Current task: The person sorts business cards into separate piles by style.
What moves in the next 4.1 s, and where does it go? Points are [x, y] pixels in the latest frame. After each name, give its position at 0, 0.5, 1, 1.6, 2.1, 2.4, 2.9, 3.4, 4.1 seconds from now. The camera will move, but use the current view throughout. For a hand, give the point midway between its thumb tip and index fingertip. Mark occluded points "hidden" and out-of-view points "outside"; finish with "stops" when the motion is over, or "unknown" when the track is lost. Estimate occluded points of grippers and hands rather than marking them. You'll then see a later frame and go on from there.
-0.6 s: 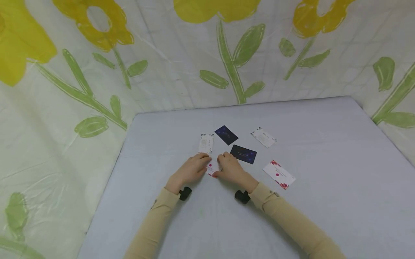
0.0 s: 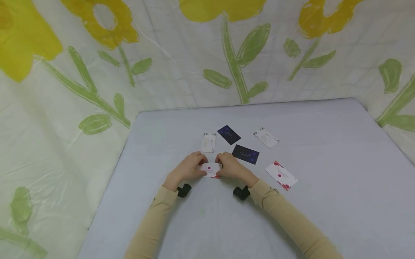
white business card with red flowers: [210, 170] [203, 164] [199, 163] stops
white business card with red flowers: [281, 176] [281, 176] [281, 176] [281, 176] [281, 176] [281, 176] [284, 176] [284, 176] [262, 162]
left hand: [203, 168] [194, 158] [190, 159] [191, 160] [240, 157] [273, 165] [280, 170] [278, 172] [254, 155]
right hand: [213, 170] [208, 160] [205, 159] [206, 161] [253, 150] [283, 170] [287, 182] [286, 181] [267, 158]

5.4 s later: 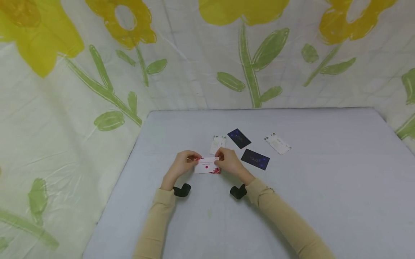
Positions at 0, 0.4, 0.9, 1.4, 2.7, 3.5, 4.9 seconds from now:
white business card with red flowers: [207, 165] [208, 165] [207, 165] [208, 167] [220, 162] stops
dark blue business card: [255, 159] [255, 159] [255, 159] [255, 159] [258, 159] [249, 161] [241, 166]
left hand: [197, 160] [198, 160] [198, 161] [199, 160] [252, 156] [241, 155] [233, 161]
right hand: [213, 160] [215, 161] [215, 163] [216, 161] [261, 161] [254, 156] [245, 163]

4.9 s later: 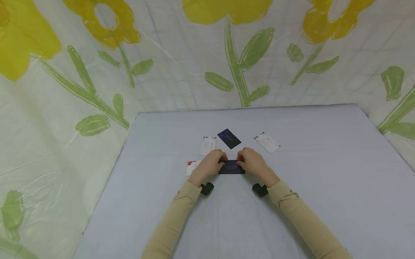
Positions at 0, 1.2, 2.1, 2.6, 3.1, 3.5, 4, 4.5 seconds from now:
dark blue business card: [229, 139] [231, 140] [231, 147] [231, 161] [231, 166] stops
left hand: [223, 162] [227, 135] [222, 140] [221, 156] [222, 163] [222, 163] [222, 163] [214, 151]
right hand: [236, 164] [231, 145] [237, 144] [237, 157] [236, 162] [237, 163] [237, 163] [228, 147]

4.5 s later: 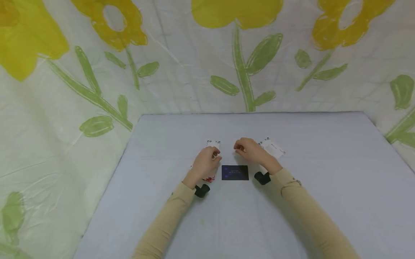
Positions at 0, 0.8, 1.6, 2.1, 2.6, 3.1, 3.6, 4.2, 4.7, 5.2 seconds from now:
white business card with green leaves: [213, 145] [211, 150] [217, 148] [229, 148] [260, 162] [271, 174] stops
left hand: [218, 156] [209, 152] [212, 153] [220, 145] [248, 157] [259, 168] [258, 169] [257, 169] [263, 143] [268, 140]
right hand: [233, 151] [207, 146] [220, 148] [233, 143] [262, 154] [274, 168] [274, 170] [275, 169] [278, 150] [276, 151]

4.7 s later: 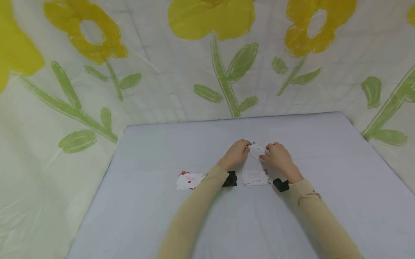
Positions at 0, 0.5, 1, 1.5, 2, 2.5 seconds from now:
white business card with green leaves: [257, 151] [260, 150] [259, 151] [256, 153] [257, 172] [256, 176]
left hand: [248, 147] [253, 144] [252, 147] [247, 146] [246, 165] [244, 171]
right hand: [262, 153] [261, 154] [260, 154] [261, 149] [262, 165] [260, 170]

